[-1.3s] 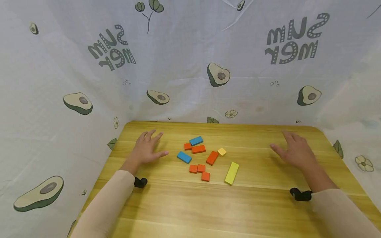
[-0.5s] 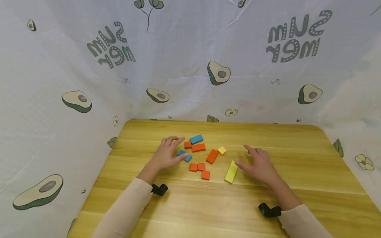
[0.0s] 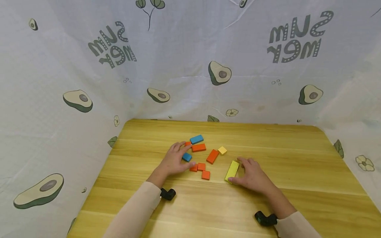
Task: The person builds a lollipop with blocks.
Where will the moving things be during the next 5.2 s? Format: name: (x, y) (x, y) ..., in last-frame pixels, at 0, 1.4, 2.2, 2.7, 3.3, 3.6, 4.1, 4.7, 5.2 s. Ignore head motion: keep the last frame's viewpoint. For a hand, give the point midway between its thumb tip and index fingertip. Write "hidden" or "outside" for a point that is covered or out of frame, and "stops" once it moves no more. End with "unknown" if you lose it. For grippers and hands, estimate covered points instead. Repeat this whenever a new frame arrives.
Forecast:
long yellow block: (232, 171) (223, 180) (210, 197) stops
right hand: (240, 170) (231, 183) (217, 200) stops

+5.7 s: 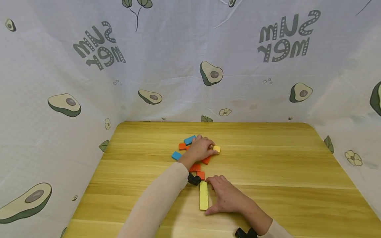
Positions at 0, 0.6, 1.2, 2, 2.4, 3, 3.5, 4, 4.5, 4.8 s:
small yellow square block: (217, 149) (210, 155) (197, 180) (200, 175) (202, 177) stops
small orange square block: (201, 175) (201, 175) (201, 175) (201, 168) stops
left hand: (224, 150) (216, 157) (203, 183) (205, 177) (207, 176) (208, 177) (209, 184) (214, 191) stops
right hand: (211, 199) (211, 199) (211, 199) (212, 199) (213, 201) (213, 201) (215, 198) (222, 163) (218, 155) (217, 156)

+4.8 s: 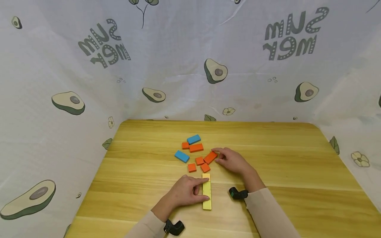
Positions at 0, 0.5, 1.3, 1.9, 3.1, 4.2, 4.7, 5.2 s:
orange rectangular block: (210, 157) (213, 157) (210, 169) stops
small orange square block: (205, 168) (205, 168) (205, 168) (206, 163) stops
right hand: (221, 156) (226, 159) (223, 170) (220, 171) (219, 173) (219, 173) (219, 163) (215, 160)

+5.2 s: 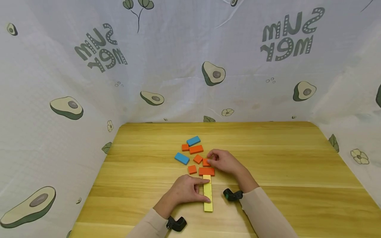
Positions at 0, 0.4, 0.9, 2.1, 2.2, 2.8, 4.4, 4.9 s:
small orange square block: (198, 159) (198, 159) (198, 159) (198, 159) (198, 159) (194, 160) (209, 162) (209, 165)
right hand: (214, 161) (212, 163) (210, 164) (208, 160) (206, 160) (203, 163) (218, 161) (218, 163)

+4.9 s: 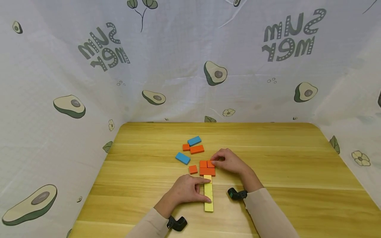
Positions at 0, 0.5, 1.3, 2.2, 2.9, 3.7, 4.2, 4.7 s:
small orange square block: (193, 169) (193, 169) (193, 169) (193, 169) (195, 157) stops
blue rectangular block: (183, 158) (183, 158) (183, 158) (183, 158) (183, 158) (191, 168) (193, 167) (195, 165)
left hand: (218, 193) (218, 193) (218, 193) (199, 173) (200, 158) (198, 170) (201, 169) (202, 164)

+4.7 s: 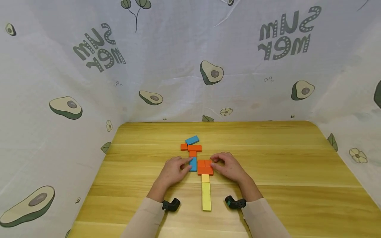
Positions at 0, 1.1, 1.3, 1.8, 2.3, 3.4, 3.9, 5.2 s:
blue rectangular block: (192, 140) (192, 140) (192, 140) (192, 140) (192, 140) (200, 136) (207, 139) (216, 151)
right hand: (218, 163) (217, 164) (218, 164) (218, 164) (215, 151) (211, 140) (215, 139) (224, 152)

